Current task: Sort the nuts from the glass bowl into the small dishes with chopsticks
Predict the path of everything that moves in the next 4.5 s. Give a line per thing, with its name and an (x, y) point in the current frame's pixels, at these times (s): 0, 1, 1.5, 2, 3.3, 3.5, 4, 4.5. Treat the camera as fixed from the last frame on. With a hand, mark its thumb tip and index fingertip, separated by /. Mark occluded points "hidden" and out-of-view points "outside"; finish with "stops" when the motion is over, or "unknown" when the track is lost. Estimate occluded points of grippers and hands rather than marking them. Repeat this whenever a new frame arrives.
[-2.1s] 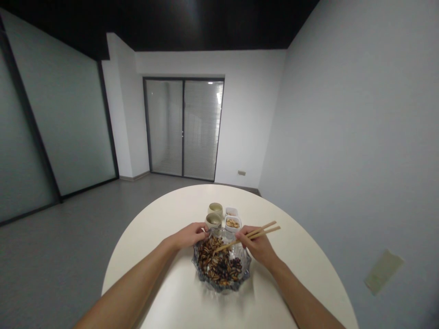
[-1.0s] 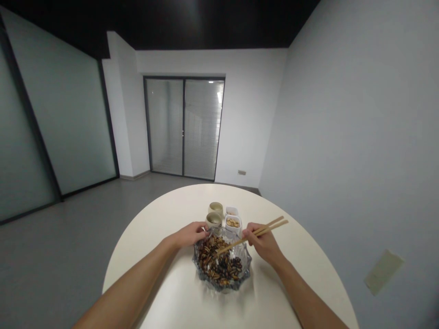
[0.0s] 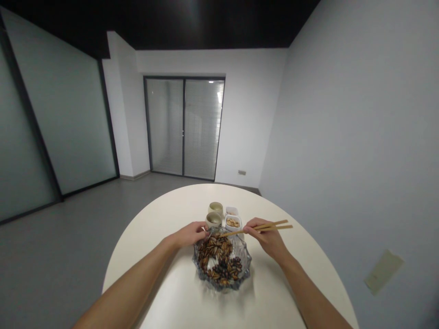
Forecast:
pair of wooden chopsticks: (254, 229) (253, 232) (256, 230) (259, 224) (253, 227) (250, 229) (246, 233) (244, 234)
small tan nut: hidden hidden (217, 237) (221, 222) hidden hidden hidden hidden
right hand: (243, 227)/(245, 231) (241, 229)/(240, 230) (245, 226)/(243, 227) (246, 218)/(243, 218) (242, 221)/(245, 232) (240, 223)/(243, 233) (234, 231)/(242, 237) (232, 234)/(238, 238)

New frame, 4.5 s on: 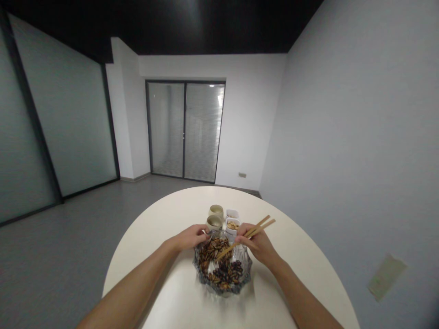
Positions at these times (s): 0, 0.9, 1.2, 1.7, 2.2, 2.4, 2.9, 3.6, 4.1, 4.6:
pair of wooden chopsticks: (245, 238) (245, 239) (248, 236) (255, 213) (237, 202) (241, 204) (247, 227) (249, 249) (258, 240) (255, 236)
small brown seed: hidden hidden (214, 254) (219, 218) (215, 210) hidden hidden hidden hidden hidden
right hand: (233, 237)/(239, 242) (230, 239)/(234, 240) (234, 235)/(236, 235) (241, 208)/(243, 209) (229, 199)/(230, 202) (232, 199)/(234, 202) (239, 217)/(240, 230) (242, 237)/(241, 251) (254, 225)/(251, 244) (251, 226)/(247, 239)

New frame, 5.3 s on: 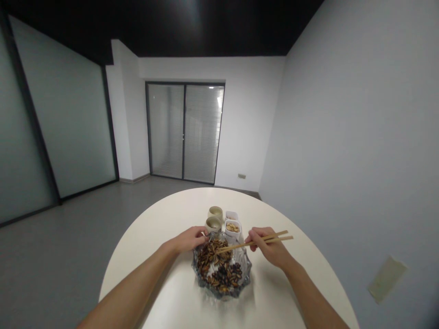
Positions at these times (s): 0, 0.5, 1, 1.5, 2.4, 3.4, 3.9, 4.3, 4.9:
right hand: (248, 230)/(246, 246) (247, 234)/(245, 249) (252, 229)/(250, 248) (252, 228)/(251, 247) (252, 228)/(249, 246) (247, 224)/(239, 231) (252, 226)/(247, 245) (247, 230)/(243, 249) (256, 223)/(246, 236)

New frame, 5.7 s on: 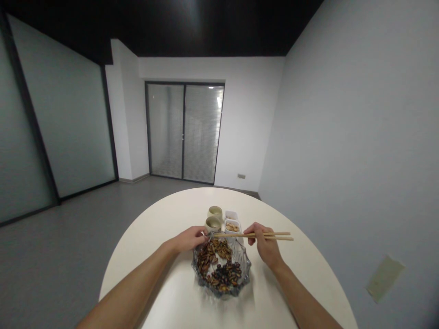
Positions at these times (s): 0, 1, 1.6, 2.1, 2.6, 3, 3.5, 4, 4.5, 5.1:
pair of wooden chopsticks: (253, 236) (251, 241) (255, 241) (254, 240) (255, 240) (256, 241) (258, 238) (258, 217) (241, 210) (263, 223)
small dark seed: hidden hidden hidden hidden hidden (225, 256) (222, 252) (223, 223) (217, 212) hidden
right hand: (253, 222)/(244, 235) (249, 226)/(245, 244) (253, 223)/(249, 242) (247, 227)/(249, 244) (248, 227)/(249, 243) (249, 228)/(251, 245) (254, 224)/(253, 241) (255, 205)/(250, 218) (239, 200)/(237, 211) (259, 209)/(254, 225)

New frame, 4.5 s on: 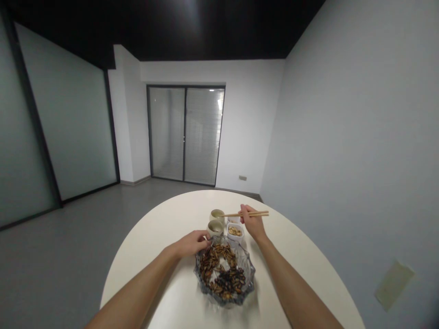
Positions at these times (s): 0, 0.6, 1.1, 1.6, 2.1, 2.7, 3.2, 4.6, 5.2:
pair of wooden chopsticks: (244, 215) (267, 229) (262, 242) (258, 243) (257, 247) (251, 251) (257, 247) (253, 248) (252, 257)
right hand: (242, 205)/(240, 215) (264, 214)/(259, 231) (255, 227)/(256, 246) (252, 228)/(252, 246) (252, 230)/(252, 249) (246, 235)/(248, 253) (249, 234)/(250, 252) (250, 232)/(247, 251) (248, 236)/(247, 257)

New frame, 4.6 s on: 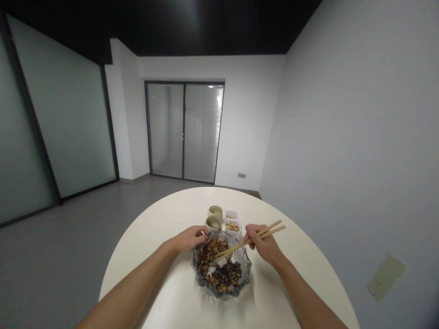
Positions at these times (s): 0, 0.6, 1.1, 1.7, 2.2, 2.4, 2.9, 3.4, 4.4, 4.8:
pair of wooden chopsticks: (248, 241) (248, 249) (245, 248) (245, 250) (246, 247) (246, 249) (245, 250) (244, 251) (244, 257) (255, 235)
dark brown nut: hidden hidden hidden hidden hidden hidden hidden hidden (212, 280) (211, 239)
right hand: (246, 225)/(243, 244) (244, 229)/(242, 250) (238, 233)/(238, 252) (240, 233)/(240, 252) (243, 229)/(242, 248) (242, 232)/(241, 250) (239, 234)/(241, 254) (237, 237)/(240, 256) (235, 247)/(239, 266) (251, 223)/(244, 237)

